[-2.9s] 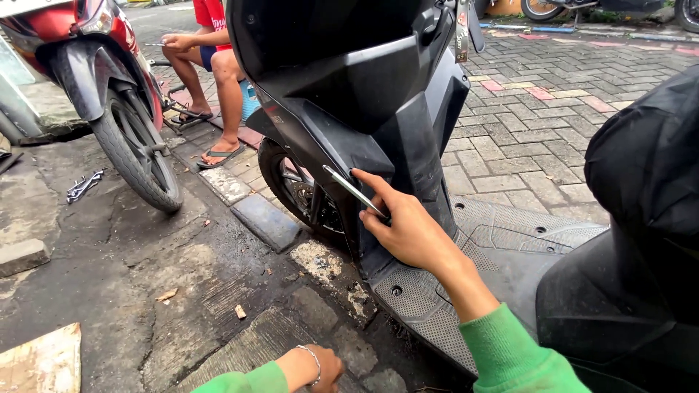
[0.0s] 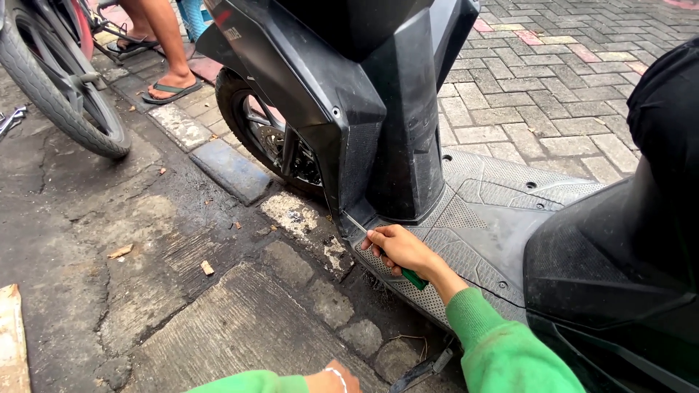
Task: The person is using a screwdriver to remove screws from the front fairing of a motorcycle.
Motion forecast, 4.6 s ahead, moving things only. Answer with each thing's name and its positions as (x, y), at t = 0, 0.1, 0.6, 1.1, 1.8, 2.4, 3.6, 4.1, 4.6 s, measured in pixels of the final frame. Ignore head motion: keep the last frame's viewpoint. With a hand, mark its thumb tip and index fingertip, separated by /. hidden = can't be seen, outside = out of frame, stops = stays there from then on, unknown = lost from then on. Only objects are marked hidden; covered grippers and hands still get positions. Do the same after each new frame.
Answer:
left hand: outside outside (369, 243)/(367, 233) (374, 246)/(370, 238) (359, 233)/(358, 223) (365, 231)/(364, 230) (331, 222)/(327, 198) (331, 220)/(331, 205) (385, 244)/(385, 257)
right hand: (369, 233)/(365, 250) (368, 233)/(362, 250) (388, 207)/(381, 234) (383, 209)/(365, 234) (383, 257)/(378, 236) (390, 270)/(387, 257) (390, 255)/(395, 270) (388, 258)/(397, 248) (390, 254)/(393, 238)

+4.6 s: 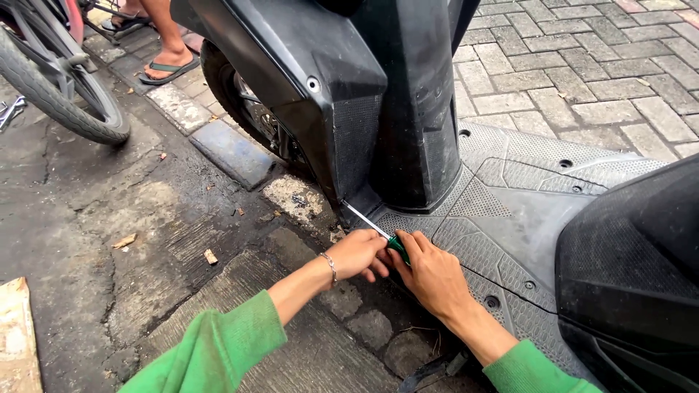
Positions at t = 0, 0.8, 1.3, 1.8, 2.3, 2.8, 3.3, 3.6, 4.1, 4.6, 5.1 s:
green-handled screwdriver: (393, 242) (395, 234) (391, 236) (387, 241) (383, 245) (380, 247) (386, 240) stops
left hand: (387, 240)/(388, 253) (379, 218)/(389, 229) (378, 219)/(385, 231) (378, 223)/(384, 235) (380, 228)/(379, 239) (380, 228)/(380, 241) (374, 220)/(383, 229) (384, 222)/(382, 237) (379, 222)/(385, 230) (382, 219)/(381, 232) (385, 219)/(382, 233)
right hand: (393, 252)/(396, 233) (405, 240)/(408, 259) (395, 250)/(392, 233) (404, 249)/(389, 235) (393, 253)/(384, 240) (387, 257)/(384, 268) (394, 240)/(384, 258) (395, 254)/(396, 240) (404, 235)/(398, 259) (393, 251)/(398, 233) (394, 253)/(398, 244)

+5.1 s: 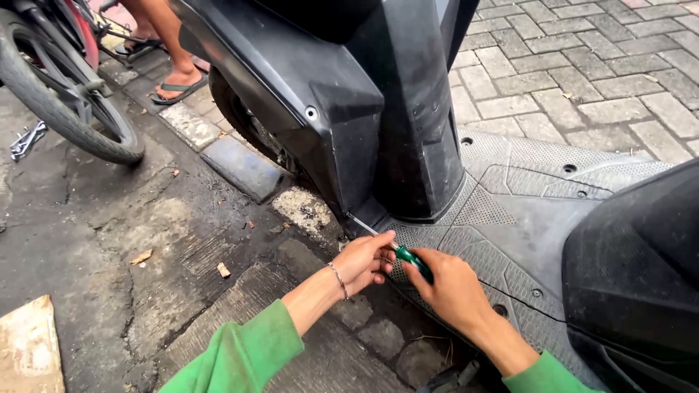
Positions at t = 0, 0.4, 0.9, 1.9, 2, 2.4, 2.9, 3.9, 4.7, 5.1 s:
left hand: (395, 232)/(392, 246) (392, 236)/(394, 245) (399, 236)/(393, 251) (393, 237)/(391, 252) (394, 237)/(393, 254) (387, 238)/(395, 252) (395, 250)/(394, 263) (392, 257)/(398, 252) (383, 255)/(398, 242) (387, 250)/(389, 250)
right hand: (405, 266)/(409, 256) (401, 257)/(402, 260) (408, 264)/(406, 251) (414, 257)/(408, 259) (408, 264)/(408, 253) (416, 255)/(412, 271) (413, 262)/(414, 286) (418, 268)/(409, 261) (415, 270)/(410, 260) (417, 264)/(412, 274)

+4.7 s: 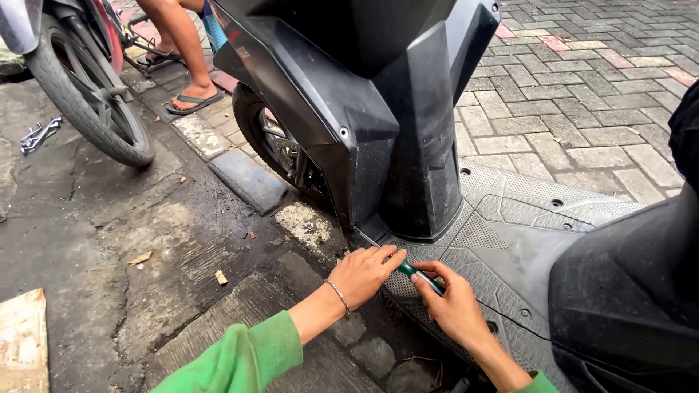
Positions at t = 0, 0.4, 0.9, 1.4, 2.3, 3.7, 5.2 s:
left hand: (383, 265)/(398, 254) (387, 261)/(389, 261) (374, 254)/(383, 241) (383, 263)/(401, 257) (387, 251)/(390, 254) (389, 251)/(392, 254) (382, 261)/(395, 257)
right hand: (413, 278)/(409, 269) (415, 273)/(410, 283) (419, 269)/(400, 289) (416, 271)/(412, 291) (430, 272)/(419, 283) (424, 268)/(409, 287) (406, 287)/(403, 262)

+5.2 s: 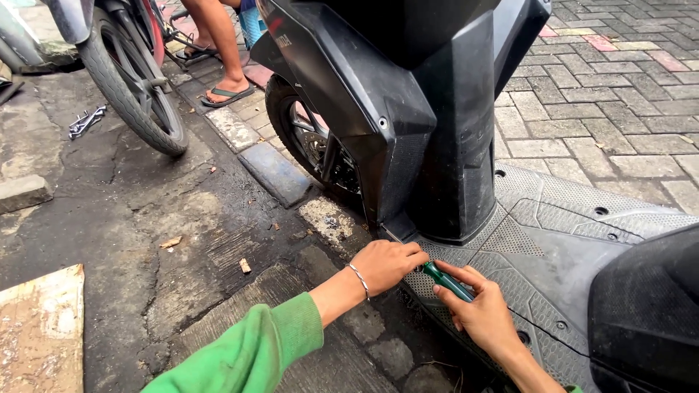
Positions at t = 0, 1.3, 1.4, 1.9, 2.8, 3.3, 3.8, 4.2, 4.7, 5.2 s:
left hand: (409, 262)/(422, 258) (403, 262)/(413, 250) (410, 268)/(425, 256) (410, 260)/(421, 258) (405, 265)/(426, 256) (406, 267)/(427, 260) (410, 264)/(430, 257) (405, 253)/(404, 261) (407, 245)/(406, 253) (401, 240)/(404, 249)

